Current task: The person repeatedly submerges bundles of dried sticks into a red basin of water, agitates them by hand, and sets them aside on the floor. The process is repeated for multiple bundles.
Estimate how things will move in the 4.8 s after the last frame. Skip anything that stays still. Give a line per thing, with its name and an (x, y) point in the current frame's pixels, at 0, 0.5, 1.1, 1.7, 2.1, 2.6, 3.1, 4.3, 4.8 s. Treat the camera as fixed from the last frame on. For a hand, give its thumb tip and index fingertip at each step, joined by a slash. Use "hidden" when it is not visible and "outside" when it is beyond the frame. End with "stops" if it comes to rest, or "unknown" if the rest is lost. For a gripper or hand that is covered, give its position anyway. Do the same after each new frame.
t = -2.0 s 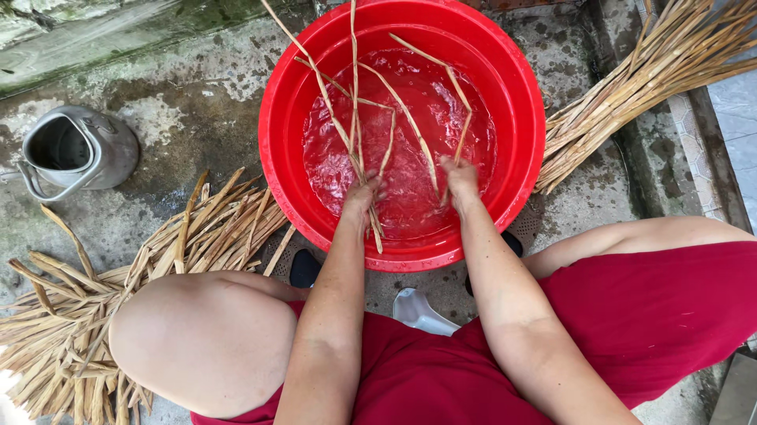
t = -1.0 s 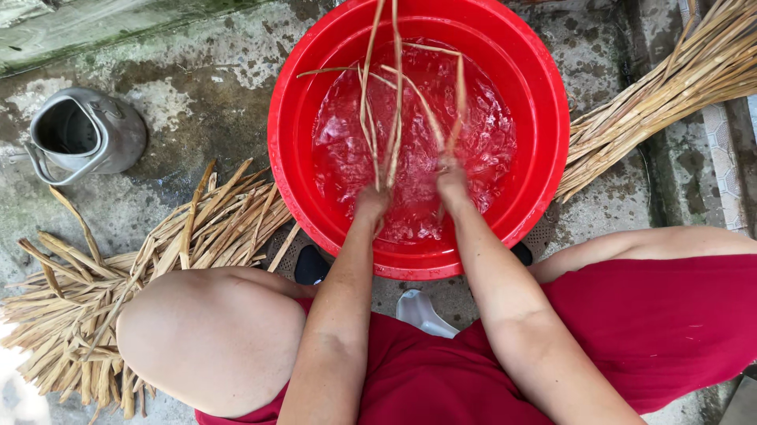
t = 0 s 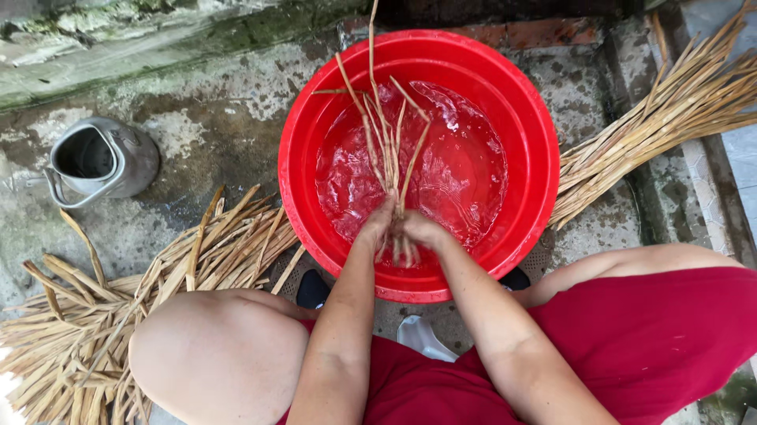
small bundle of dried sticks: (389, 163) (379, 154) (428, 204) (409, 170) (455, 198) (394, 177) (373, 158) (379, 152) (448, 215)
left hand: (398, 200)/(401, 202) (393, 205)/(392, 218) (390, 224)/(390, 221) (399, 203)/(401, 193) (434, 228)/(425, 238) (390, 207)/(384, 221) (363, 180)/(367, 189) (389, 194)/(390, 194) (414, 251)/(414, 255)
right hand: (385, 226)/(383, 228) (419, 189)/(425, 187) (500, 165)/(486, 168) (396, 171)/(391, 178) (467, 166)/(460, 165) (394, 168)/(383, 166) (497, 161)/(464, 168) (396, 179)/(383, 190) (499, 168)/(477, 161)

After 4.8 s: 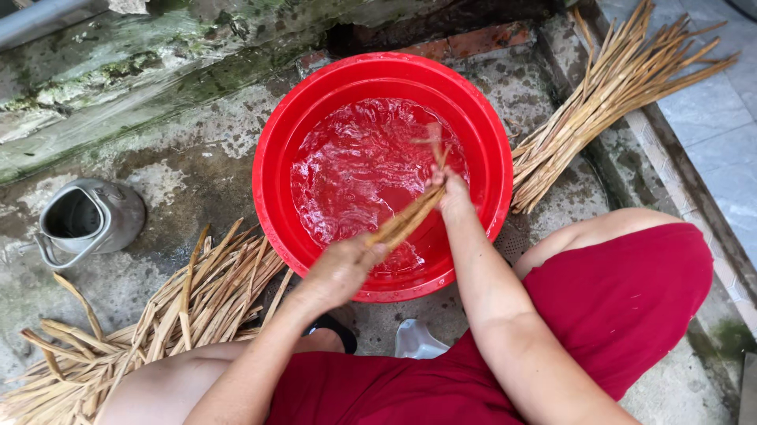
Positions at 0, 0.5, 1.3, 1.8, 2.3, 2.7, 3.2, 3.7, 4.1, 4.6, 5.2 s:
small bundle of dried sticks: (414, 213) (375, 180) (374, 184) (362, 173) (383, 200) (356, 177) (341, 157) (365, 177) (358, 172) (388, 194) (362, 181)
left hand: (378, 245)/(383, 250) (376, 238)/(375, 264) (375, 241)/(373, 264) (338, 208)/(340, 228) (345, 222)/(353, 235) (361, 234)/(361, 245) (316, 202)/(324, 208) (366, 230)/(368, 227) (389, 220)/(393, 226) (361, 210)/(369, 217) (397, 238)/(397, 239)
right hand: (458, 164)/(438, 161) (364, 188)/(358, 189) (364, 196)/(358, 197) (369, 170)/(353, 180) (442, 161)/(433, 160) (343, 196)/(339, 202) (463, 159)/(451, 166) (381, 194)/(390, 185) (358, 206)/(378, 190) (430, 165)/(418, 166) (374, 209)/(374, 217)

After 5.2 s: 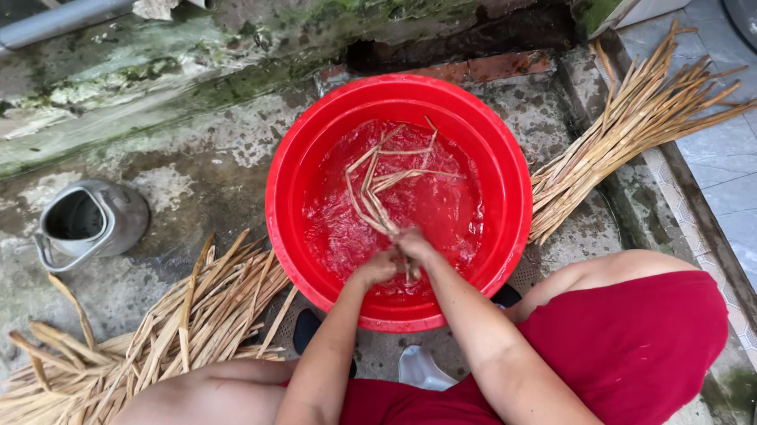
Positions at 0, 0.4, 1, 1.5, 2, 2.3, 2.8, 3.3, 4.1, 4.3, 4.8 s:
small bundle of dried sticks: (376, 201) (376, 198) (566, 88) (640, 138) hidden hidden hidden hidden hidden hidden hidden
small bundle of dried sticks: hidden hidden hidden hidden hidden hidden (185, 305) (151, 288) (334, 184) (362, 180) (346, 199)
left hand: (409, 262)/(408, 263) (383, 222)/(379, 233) (339, 183)/(348, 185) (349, 195)/(354, 191) (241, 170)/(245, 169) (186, 241)/(169, 236) (211, 308)/(178, 291) (161, 292)/(153, 289) (347, 205)/(361, 164) (353, 229)/(345, 224) (388, 221)/(376, 224)
right hand: (387, 231)/(386, 238) (365, 254)/(368, 261) (684, 139)/(659, 146) (620, 165)/(612, 167) (567, 154)/(592, 143) (444, 173)/(441, 160) (373, 238)/(369, 232) (372, 241)/(367, 237) (491, 184)/(495, 174) (448, 179)/(463, 156) (390, 241)/(388, 229)

